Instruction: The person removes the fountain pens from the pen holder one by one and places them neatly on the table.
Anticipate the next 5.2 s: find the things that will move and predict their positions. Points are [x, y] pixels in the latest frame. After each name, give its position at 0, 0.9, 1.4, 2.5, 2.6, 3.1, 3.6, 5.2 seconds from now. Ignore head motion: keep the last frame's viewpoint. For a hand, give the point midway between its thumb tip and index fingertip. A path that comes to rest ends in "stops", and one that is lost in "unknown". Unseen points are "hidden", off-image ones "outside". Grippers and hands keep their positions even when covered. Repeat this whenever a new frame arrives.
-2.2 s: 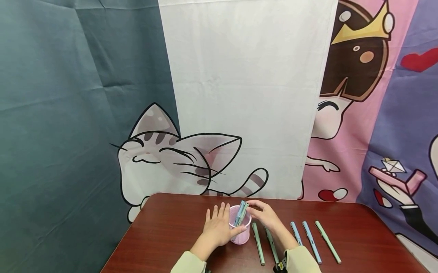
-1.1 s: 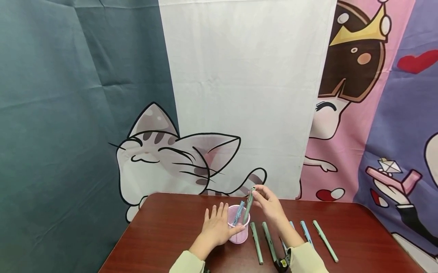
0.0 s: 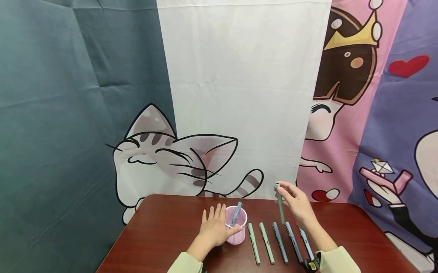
green fountain pen: [281, 204] [307, 218] [316, 224] [333, 236] [333, 236] [334, 237] [336, 238] hidden
right hand: [277, 187] [305, 196] [313, 200] [326, 214] [326, 214] [326, 216] [326, 218] unknown

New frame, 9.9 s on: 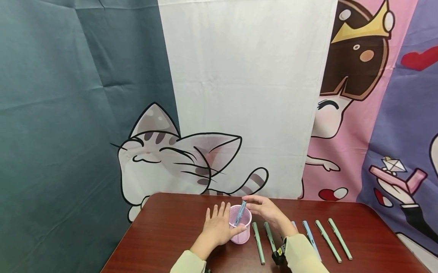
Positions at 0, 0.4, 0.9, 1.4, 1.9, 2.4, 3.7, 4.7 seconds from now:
blue fountain pen: [240, 216] [239, 216] [238, 217] [238, 212] [248, 195] [263, 196] [305, 211] [343, 228]
right hand: [244, 204] [243, 205] [242, 207] [242, 199] [250, 182] [264, 179] [306, 192] [342, 207]

